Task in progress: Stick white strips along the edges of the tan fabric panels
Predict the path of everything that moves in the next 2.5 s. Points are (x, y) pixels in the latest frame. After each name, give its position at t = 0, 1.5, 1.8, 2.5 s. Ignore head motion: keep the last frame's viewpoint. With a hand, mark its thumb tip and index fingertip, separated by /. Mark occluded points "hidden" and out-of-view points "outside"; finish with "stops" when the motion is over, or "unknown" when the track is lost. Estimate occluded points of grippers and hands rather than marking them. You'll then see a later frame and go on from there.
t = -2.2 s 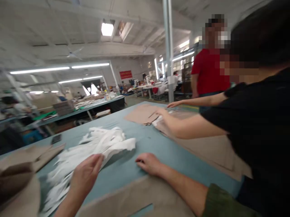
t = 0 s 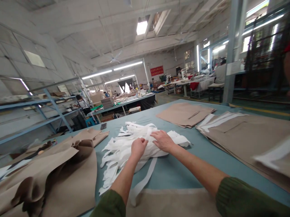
white strip: (147, 175) outside outside outside
right hand: (151, 142)/(150, 137) (152, 177)/(148, 162) (155, 178)/(153, 173) (159, 185)/(155, 182)

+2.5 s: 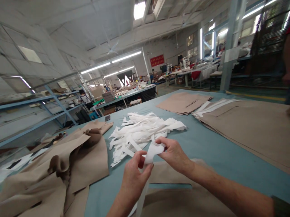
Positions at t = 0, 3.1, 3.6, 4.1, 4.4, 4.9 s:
tan fabric panel with slot: (170, 199) (170, 199) outside outside outside outside
white strip: (144, 190) outside outside outside outside outside
white strip: hidden (140, 160) (146, 154) stops
left hand: (150, 164)/(148, 155) outside outside outside outside (168, 211)/outside
right hand: (157, 152)/(154, 150) (145, 162)/(140, 159) outside outside/(173, 200) outside/(194, 186) (208, 206)/(203, 187)

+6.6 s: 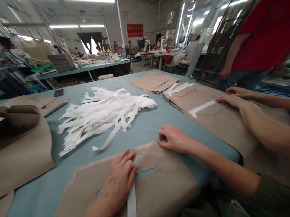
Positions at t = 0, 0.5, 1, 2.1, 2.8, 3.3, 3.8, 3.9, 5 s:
tan fabric panel with slot: (143, 190) (143, 189) (144, 190) (136, 191) (133, 188) (136, 191) stops
white strip: (132, 199) (132, 196) (132, 196) (113, 211) outside outside outside outside outside
left hand: (133, 167)/(134, 172) (132, 167)/(135, 171) (133, 167)/(135, 171) (104, 156)/(109, 153) (57, 187)/(74, 180) outside outside outside unknown
right hand: (163, 142)/(161, 142) (164, 138)/(156, 133) (165, 138)/(159, 133) (155, 164)/(150, 154) (148, 173)/(142, 152) outside outside outside outside

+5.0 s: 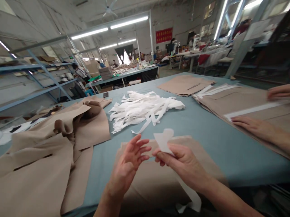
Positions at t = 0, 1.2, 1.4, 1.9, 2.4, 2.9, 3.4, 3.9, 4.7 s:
white strip: (181, 181) (182, 169) (184, 166) (157, 157) (148, 152) (124, 146) stops
left hand: (138, 164)/(143, 138) (147, 174)/(149, 183) (143, 169)/(145, 180) (118, 163)/(120, 162) (116, 164)/(118, 150) (116, 163)/(121, 150) stops
right hand: (155, 153)/(156, 163) (172, 160)/(167, 147) (142, 164)/(141, 161) (132, 148)/(136, 152) (125, 143)/(126, 147) stops

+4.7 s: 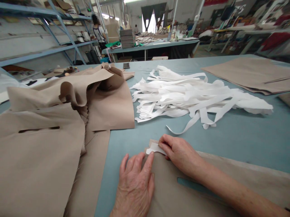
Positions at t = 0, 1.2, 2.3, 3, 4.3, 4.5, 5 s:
white strip: (156, 148) (155, 147) (155, 148) (155, 148) (228, 189) (246, 192) (220, 164)
left hand: (145, 170)/(154, 154) (145, 170)/(153, 154) (146, 170)/(152, 154) (147, 169)/(152, 155) (158, 162)/(162, 148) (157, 159)/(163, 147) (155, 159)/(163, 148)
right hand: (160, 143)/(161, 149) (161, 143)/(162, 148) (160, 142)/(162, 147) (160, 142)/(161, 146) (173, 150)/(168, 142) (191, 158)/(184, 149) (238, 164)/(225, 155)

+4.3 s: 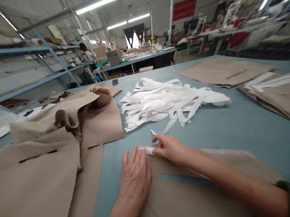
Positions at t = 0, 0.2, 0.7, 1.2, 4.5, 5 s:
white strip: (197, 173) (209, 172) (192, 154) (195, 153) (189, 153) (193, 154)
right hand: (154, 150)/(152, 144) (167, 154)/(164, 148) (203, 150)/(197, 146) unknown

